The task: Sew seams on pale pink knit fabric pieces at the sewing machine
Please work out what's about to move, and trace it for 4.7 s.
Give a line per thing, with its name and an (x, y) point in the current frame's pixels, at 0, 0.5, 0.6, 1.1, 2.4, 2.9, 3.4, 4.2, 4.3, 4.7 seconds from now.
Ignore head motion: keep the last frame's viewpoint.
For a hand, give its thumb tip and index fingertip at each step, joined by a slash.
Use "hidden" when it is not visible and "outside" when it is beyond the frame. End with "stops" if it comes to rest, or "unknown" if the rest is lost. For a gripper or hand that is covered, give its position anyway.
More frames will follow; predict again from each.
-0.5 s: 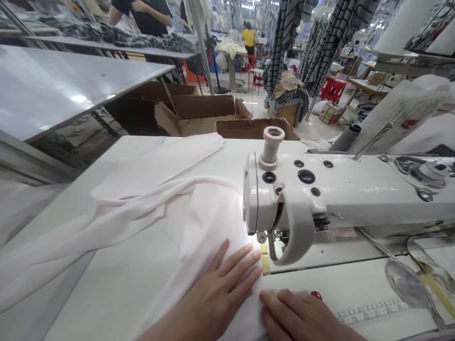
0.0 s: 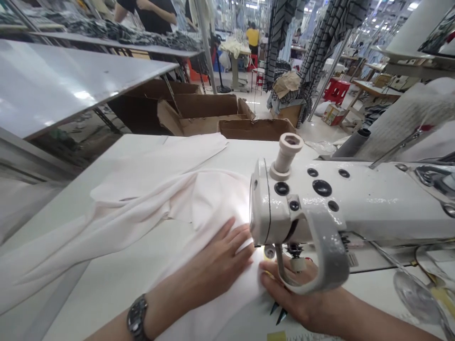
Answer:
pale pink knit garment: (199, 218) (195, 215) (197, 218) (194, 214) (191, 219) (182, 224) (173, 220) outside outside outside
thread snips with red end: (282, 308) (273, 274) (276, 282) hidden hidden hidden hidden outside outside outside
right hand: (285, 291)/(264, 280) (275, 261)/(258, 256) (278, 263)/(263, 257) (278, 262)/(269, 263) unknown

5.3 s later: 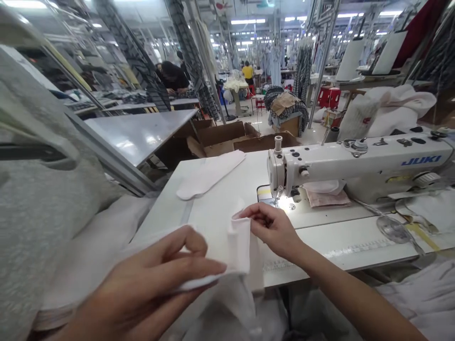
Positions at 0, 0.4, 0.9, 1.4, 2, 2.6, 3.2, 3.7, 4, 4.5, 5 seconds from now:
pale pink knit garment: (227, 279) (208, 288) (172, 280) (236, 259) (239, 250) (242, 245) (234, 230) (234, 216) (235, 218) (232, 227) (232, 210)
thread snips with red end: (298, 286) (274, 271) (288, 316) (284, 262) (282, 229) (298, 215) (305, 211) (298, 230) (307, 208) (310, 207) hidden
left hand: (198, 272)/(217, 272) (212, 234)/(223, 232) (182, 206)/(180, 204) (261, 204)/(257, 208) (257, 205)/(258, 206) (252, 202)/(257, 201) (275, 221)/(278, 213) (272, 214)/(278, 210) (275, 221)/(280, 219) (279, 226)/(284, 224) (274, 207)/(278, 209)
right hand: (249, 224)/(241, 223) (249, 270)/(247, 273) (264, 316)/(268, 315) (278, 324)/(283, 325) (280, 229)/(276, 233) (271, 234)/(267, 225) (285, 235)/(283, 228) (285, 225)/(284, 224) (289, 224)/(287, 227) (288, 225)/(288, 224) (289, 217)/(285, 218)

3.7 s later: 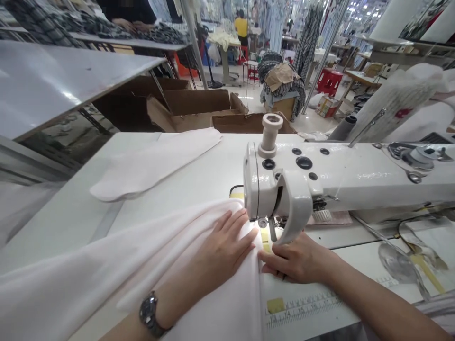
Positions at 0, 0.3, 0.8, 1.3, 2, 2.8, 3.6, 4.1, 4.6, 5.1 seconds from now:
pale pink knit garment: (178, 251) (179, 257) (169, 277) (178, 239) (172, 235) (181, 217) (178, 237) (184, 229) (187, 226) (187, 220)
thread snips with red end: (283, 275) (298, 233) (303, 234) hidden hidden hidden (304, 223) (304, 221) (304, 222) (300, 225)
left hand: (246, 243)/(256, 234) (249, 261)/(258, 256) (255, 269)/(263, 263) (251, 235)/(257, 235) (249, 230)/(252, 233) (240, 222)/(246, 218) (253, 261)/(255, 230) (258, 267)/(254, 259) (250, 278)/(250, 282) (237, 251)/(247, 250)
right hand: (264, 267)/(263, 257) (270, 260)/(267, 259) (269, 263)/(269, 255) (271, 248)/(265, 246) (284, 217)/(284, 230) (271, 243)/(258, 243) (281, 240)/(267, 241) (280, 240)/(270, 242) (280, 240)/(270, 243) (277, 243)/(255, 244)

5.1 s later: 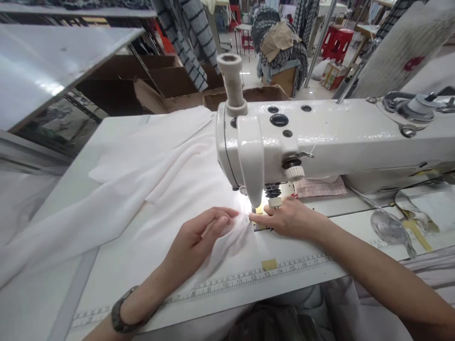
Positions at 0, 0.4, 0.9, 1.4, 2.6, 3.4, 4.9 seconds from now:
pale pink knit garment: (178, 194) (178, 201) (175, 197) (176, 191) (182, 190) (181, 182) (156, 283)
thread snips with red end: (293, 197) (295, 196) (294, 197) (281, 215) (282, 209) (285, 214) (305, 222)
left hand: (227, 220)/(239, 220) (237, 232)/(250, 219) (237, 232)/(250, 220) (236, 221)/(250, 214) (245, 236)/(254, 227) (238, 221)/(248, 216) (187, 221)/(166, 205)
right hand: (270, 215)/(250, 216) (271, 214)/(258, 215) (269, 216)/(257, 216) (275, 207)/(270, 207) (281, 205)/(279, 209) (279, 208)/(275, 211) (278, 244)/(253, 244)

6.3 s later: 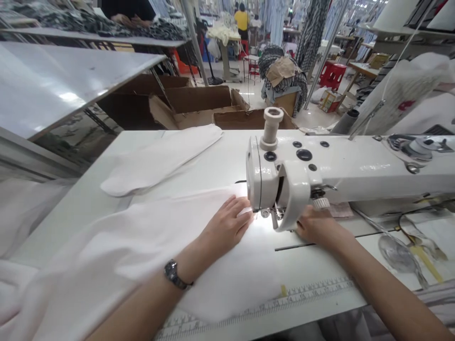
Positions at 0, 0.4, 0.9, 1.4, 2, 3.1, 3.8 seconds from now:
pale pink knit garment: (171, 242) (161, 285) (158, 312) (142, 299) (144, 297) (184, 267) (187, 284)
left hand: (249, 215)/(254, 218) (248, 286)/(246, 248) (188, 260)/(190, 234) (196, 290)/(213, 276) (248, 322)/(254, 292) (189, 259)/(186, 253) unknown
right hand: (291, 216)/(291, 220) (303, 263)/(283, 247) outside/(269, 331) (295, 282)/(269, 274) (284, 271)/(271, 262) (331, 326)/(322, 303) unknown

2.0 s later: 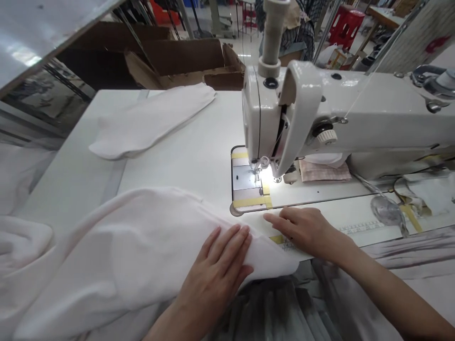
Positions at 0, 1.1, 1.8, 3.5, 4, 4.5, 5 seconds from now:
pale pink knit garment: (156, 251) (189, 229) (193, 240) outside outside stops
pale pink knit garment: (135, 327) (135, 327) (135, 327) (135, 327) (135, 327) outside outside
left hand: (247, 260)/(253, 239) (189, 210)/(186, 208) unknown
right hand: (280, 224)/(268, 218) (319, 263)/(312, 248) unknown

